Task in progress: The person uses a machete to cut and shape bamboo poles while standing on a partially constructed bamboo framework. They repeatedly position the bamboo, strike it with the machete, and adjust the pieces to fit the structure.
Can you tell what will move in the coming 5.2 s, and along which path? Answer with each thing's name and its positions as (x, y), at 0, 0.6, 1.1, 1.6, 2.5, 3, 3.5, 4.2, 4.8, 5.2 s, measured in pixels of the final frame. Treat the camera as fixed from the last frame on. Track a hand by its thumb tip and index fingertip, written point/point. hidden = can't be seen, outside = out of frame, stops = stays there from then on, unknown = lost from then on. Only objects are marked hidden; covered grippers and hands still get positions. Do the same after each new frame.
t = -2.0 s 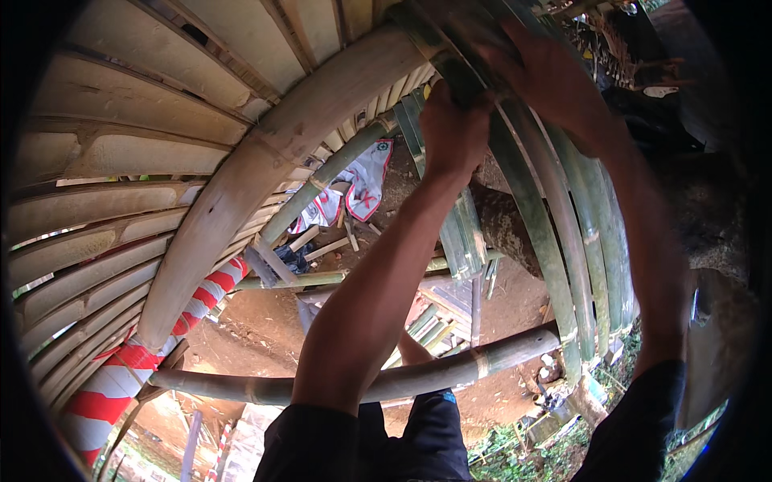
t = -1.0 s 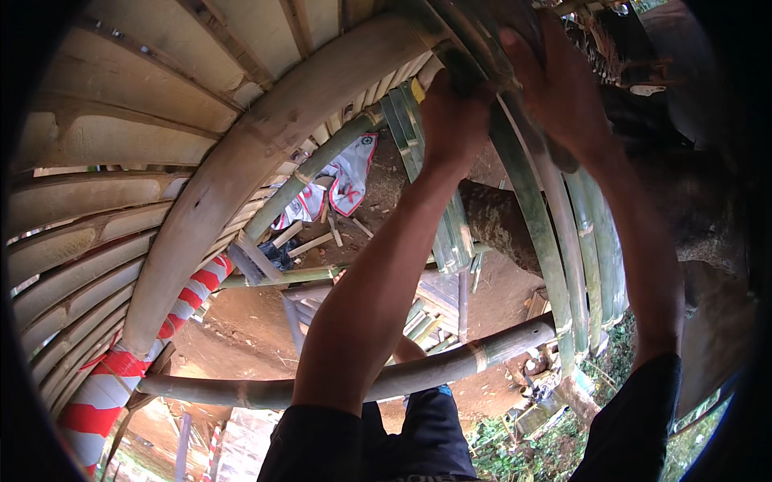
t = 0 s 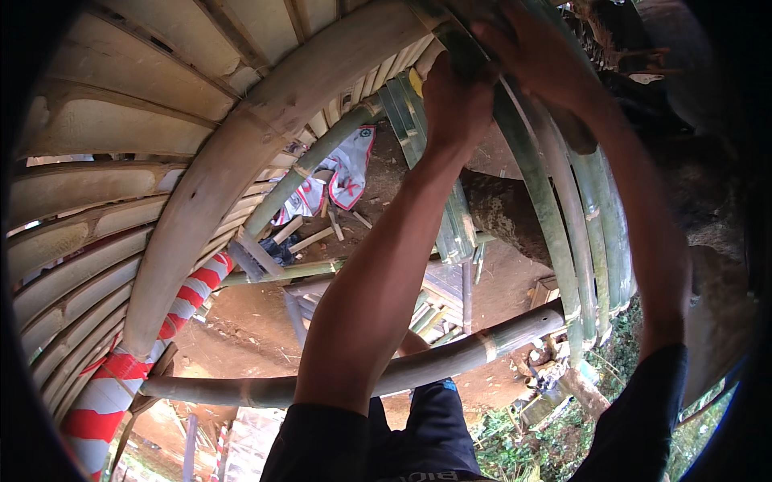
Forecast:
hatchet with wooden handle: (543, 84) (626, 158) (618, 185) (610, 208) stops
right hand: (483, 14)/(505, 3) (617, 176)/(630, 145) unknown

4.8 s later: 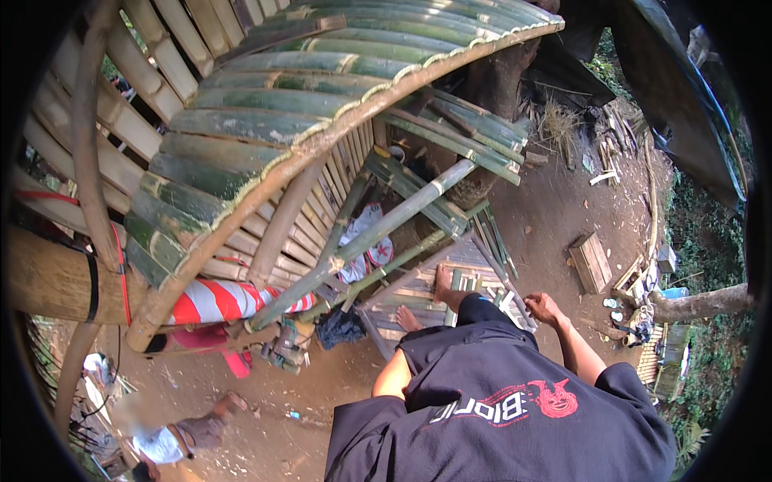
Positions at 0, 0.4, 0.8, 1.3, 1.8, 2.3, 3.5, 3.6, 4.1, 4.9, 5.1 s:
left hand: (412, 304)/(418, 301) (417, 304)/(423, 302) (416, 303)/(422, 302) (414, 303)/(420, 301) (415, 306)/(421, 306) (405, 315)/(410, 318) (404, 243)/(407, 244) (425, 251)/(427, 251) (514, 307)/(520, 305) (490, 290)/(493, 293) (470, 285)/(472, 291)
right hand: (528, 301)/(526, 302) (526, 306)/(524, 310) (531, 308)/(530, 311) (536, 317)/(535, 320) (527, 310)/(525, 311) (509, 327)/(506, 331) (421, 398)/(416, 396) (430, 397)/(427, 395) (508, 322)/(504, 325) (621, 408)/(627, 407) (578, 371)/(583, 373)

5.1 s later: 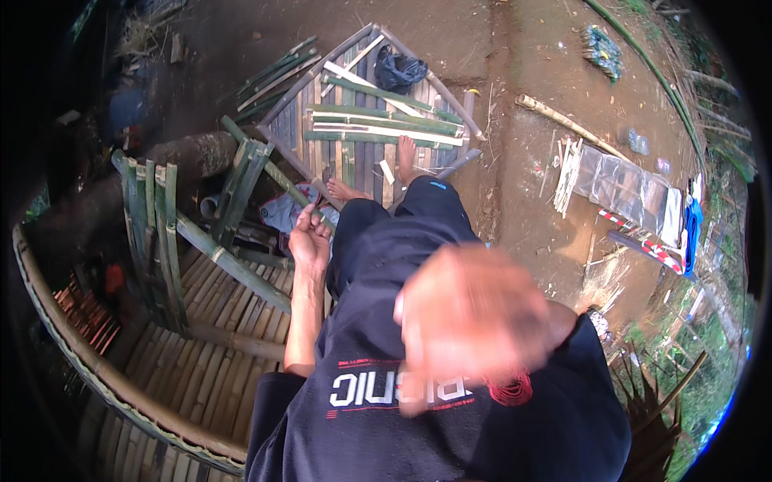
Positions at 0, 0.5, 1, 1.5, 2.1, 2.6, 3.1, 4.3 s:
green split bamboo slat: (378, 137) (378, 137) (365, 137) (365, 132) (306, 135) (252, 261) (211, 274) (189, 256)
left hand: (307, 211)/(315, 203) (355, 264)/(351, 270) (359, 270)/(356, 273) (367, 268)/(365, 272) (332, 160)/(339, 147) (257, 248)/(263, 234) (219, 292)/(225, 283) (203, 268)/(210, 268)
right hand: (399, 342)/(410, 320) (409, 155)/(412, 153) (396, 147)/(399, 135) (398, 140)/(398, 138) (408, 152)/(390, 140) (347, 141)/(335, 120) (228, 177)/(233, 175) (202, 164)/(206, 164)

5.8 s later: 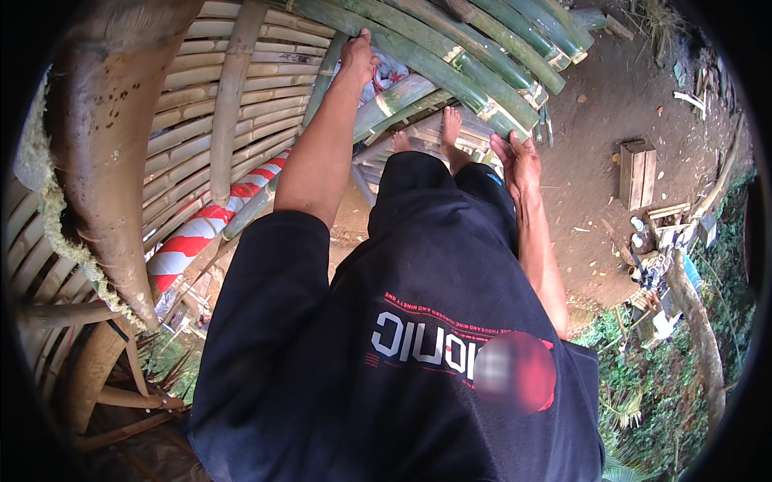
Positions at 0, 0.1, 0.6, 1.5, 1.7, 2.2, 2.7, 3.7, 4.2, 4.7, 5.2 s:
hatchet with wooden handle: (456, 7) (456, 7) (456, 7) (456, 7) (456, 7) (456, 7) (456, 7) outside (531, 143) (521, 126) (458, 76)
left hand: (366, 28)/(368, 39) (367, 29)/(368, 39) (365, 28)/(366, 39) (360, 34)/(365, 45) (361, 73)/(363, 70) (418, 157)/(423, 134) (402, 213)/(405, 200) (400, 156)/(400, 151) (431, 65)/(429, 62) stops
right hand: (512, 134)/(511, 126) (512, 134)/(510, 126) (511, 133)/(508, 126) (511, 131)/(506, 128) (535, 144)/(534, 141) (426, 173)/(428, 175) (409, 205)/(419, 212) outside (516, 162)/(528, 152) (506, 147)/(518, 138) (466, 101)/(479, 88)

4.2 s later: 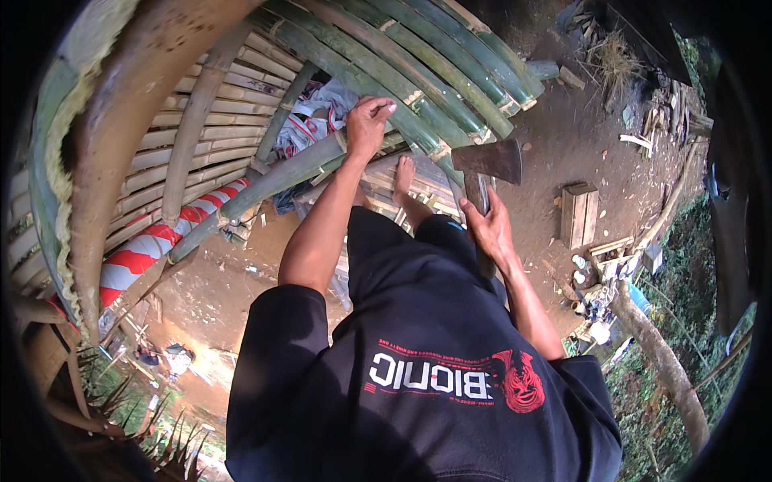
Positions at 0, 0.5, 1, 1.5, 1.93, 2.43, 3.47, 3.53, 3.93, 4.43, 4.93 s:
hatchet with wooden handle: (479, 181) (473, 158) (404, 105) (420, 98) (468, 160) (491, 171) (453, 133) (447, 129) (420, 98) (394, 102) (423, 89)
green split bamboo slat: (376, 95) (373, 90) (379, 92) (377, 93) (372, 96) (374, 98) (378, 99) (377, 98) (378, 98) (377, 99) (396, 108)
left hand: (392, 107)/(390, 104) (395, 109)/(394, 104) (395, 109)/(395, 103) (395, 110)/(396, 104) (346, 66)/(330, 59) (344, 63)/(337, 62) (350, 63)/(346, 65) (349, 64)/(343, 65) (351, 65)/(345, 66) stops
right hand: (463, 200)/(474, 192) (455, 185)/(466, 178) (421, 141)/(435, 130) (432, 137)/(446, 129) (459, 182)/(471, 182) (470, 190)/(479, 192) (446, 169)/(457, 165) (442, 164)/(454, 159) (427, 139)/(442, 132) (418, 139)/(433, 127) (427, 131)/(443, 127)

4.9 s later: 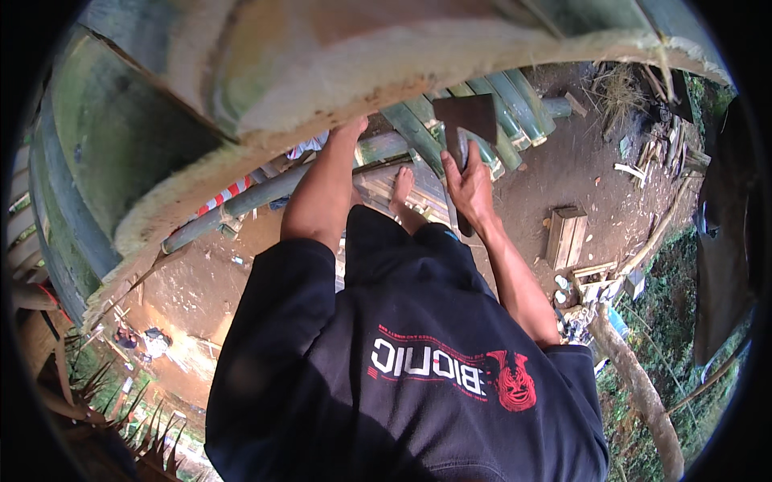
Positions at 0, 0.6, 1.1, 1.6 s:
hatchet with wooden handle: (460, 136) (440, 132) (459, 146) (435, 136)
right hand: (439, 156)/(454, 152) (436, 160)/(451, 148) (433, 159)/(448, 145) (423, 159)/(438, 145)

